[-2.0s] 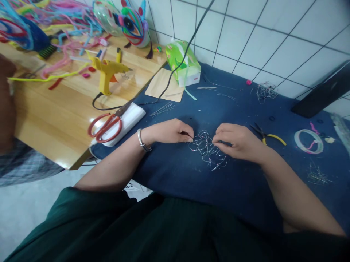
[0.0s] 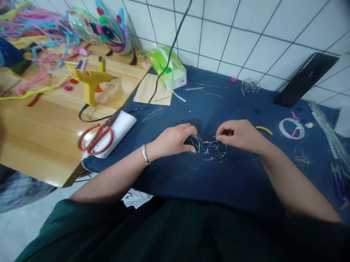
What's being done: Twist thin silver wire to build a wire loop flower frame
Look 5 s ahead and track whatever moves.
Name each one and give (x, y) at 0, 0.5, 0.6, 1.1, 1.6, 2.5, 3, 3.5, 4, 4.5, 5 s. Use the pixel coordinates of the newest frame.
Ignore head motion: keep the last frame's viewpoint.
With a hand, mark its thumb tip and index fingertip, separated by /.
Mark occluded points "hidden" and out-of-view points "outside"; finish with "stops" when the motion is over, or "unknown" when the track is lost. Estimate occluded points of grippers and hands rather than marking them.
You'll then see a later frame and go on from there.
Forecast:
silver wire loop flower frame: (208, 148) (212, 148) (215, 147) (221, 143) (219, 147) (217, 161) (217, 160) (218, 164) (216, 164) (215, 167) (214, 170)
left hand: (196, 149)/(195, 137) (198, 146)/(201, 133) (200, 144)/(203, 132) (204, 138)/(214, 132) (198, 141)/(210, 138) (199, 159)/(209, 163) (201, 156)/(212, 160) (202, 156)/(212, 160) (202, 155)/(213, 160) (200, 154)/(211, 158) (199, 154)/(211, 158)
right hand: (219, 137)/(219, 140) (222, 136)/(223, 139) (226, 136)/(226, 139) (235, 137)/(234, 140) (232, 140)/(231, 145) (233, 177)/(231, 184) (230, 179)/(227, 180) (224, 154)/(219, 151) (217, 151)/(210, 148) (218, 153)/(220, 153) (223, 156)/(224, 158)

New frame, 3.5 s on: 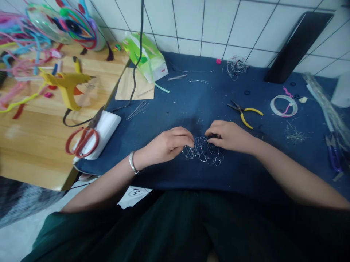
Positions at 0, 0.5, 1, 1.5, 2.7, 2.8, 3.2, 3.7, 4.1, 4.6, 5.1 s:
silver wire loop flower frame: (203, 151) (202, 151) (200, 154) (200, 157) (197, 151) (196, 151) (195, 152) (202, 136) (204, 135) (202, 139) (202, 139)
left hand: (184, 144)/(195, 148) (185, 144)/(196, 147) (183, 143)/(194, 145) (182, 143)/(194, 146) (185, 140)/(188, 138) (184, 141)/(188, 138) (180, 139)/(187, 140) (188, 124)/(195, 126) (189, 126)/(195, 128) (188, 129)/(197, 120) (189, 130)/(198, 127)
right hand: (210, 140)/(206, 138) (203, 138)/(196, 136) (204, 140)/(206, 140) (210, 143)/(211, 145) (202, 135)/(199, 139) (202, 135)/(199, 139) (202, 136)/(199, 140) (206, 121)/(203, 125) (207, 121)/(204, 124) (206, 122)/(204, 126) (205, 123)/(202, 127)

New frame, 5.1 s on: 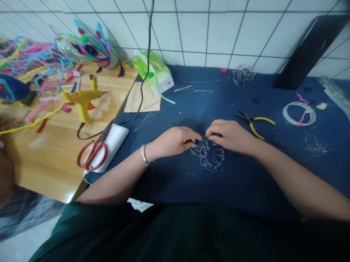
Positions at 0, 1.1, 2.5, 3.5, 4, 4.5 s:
silver wire loop flower frame: (208, 154) (209, 144) (222, 90) (222, 103) (217, 113) (211, 118)
left hand: (195, 144)/(204, 141) (193, 135)/(195, 135) (197, 79)/(200, 78) (206, 86)/(209, 89) (200, 96)/(203, 99) (198, 101)/(201, 102)
right hand: (211, 136)/(208, 140) (215, 130)/(211, 132) (244, 77)/(248, 87) (230, 90)/(233, 99) (224, 101)/(234, 109) (220, 109)/(222, 113)

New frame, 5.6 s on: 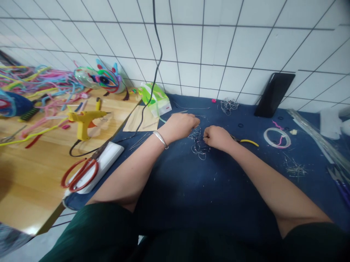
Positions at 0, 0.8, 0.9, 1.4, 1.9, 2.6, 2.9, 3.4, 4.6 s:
silver wire loop flower frame: (198, 143) (192, 115) (193, 118) (198, 123) (198, 127) (197, 129) (199, 127) (201, 130) (198, 134)
left hand: (190, 127)/(193, 129) (178, 107)/(181, 107) (177, 106)/(180, 105) (183, 109)/(187, 111) (189, 108)/(192, 111) (184, 111)/(188, 114) (184, 110)/(188, 112) (188, 113)/(192, 114) (189, 119)/(191, 121)
right hand: (207, 139)/(207, 139) (209, 112)/(209, 113) (208, 111)/(206, 111) (207, 115)/(202, 116) (205, 120)/(203, 121) (208, 122)/(205, 121) (211, 122)/(206, 122) (209, 121)/(205, 121) (208, 121)/(203, 122)

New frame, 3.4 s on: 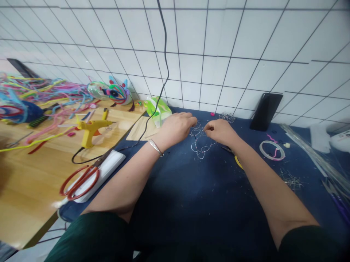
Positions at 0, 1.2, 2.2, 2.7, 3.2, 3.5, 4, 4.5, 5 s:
silver wire loop flower frame: (200, 141) (197, 145) (187, 149) stops
left hand: (189, 125)/(193, 127) (190, 130)/(191, 132) (183, 135)/(183, 131) (178, 130)/(181, 133) (192, 133)/(192, 135) (196, 128)/(197, 130) stops
right hand: (208, 133)/(204, 133) (206, 133)/(202, 134) (202, 136)/(198, 137) (196, 137)/(195, 134) (193, 136)/(196, 131) (194, 134)/(198, 125) (194, 135)/(194, 133) (197, 132)/(196, 128) (194, 133)/(195, 132)

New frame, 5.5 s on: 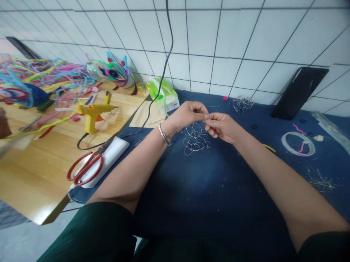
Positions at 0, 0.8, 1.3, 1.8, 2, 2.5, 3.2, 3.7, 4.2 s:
silver wire loop flower frame: (196, 139) (195, 141) (195, 140) (198, 137) (201, 136) (208, 133) (211, 122) (210, 120) (205, 127)
short silver wire piece: (206, 120) (205, 136) (205, 136) hidden hidden hidden hidden hidden hidden
left hand: (208, 117)/(208, 117) (199, 125)/(196, 125) (197, 125)/(194, 125) (199, 121)/(195, 123) (200, 120)/(195, 121) (199, 120)/(200, 122) (205, 109)/(203, 107) (197, 98)/(200, 100) (193, 107)/(199, 108)
right hand: (205, 121)/(207, 122) (206, 138)/(210, 139) (206, 139)/(209, 139) (204, 130)/(207, 131) (207, 126)/(209, 127) (214, 123)/(213, 125) (220, 108)/(220, 111) (219, 100)/(219, 102) (211, 107)/(214, 109)

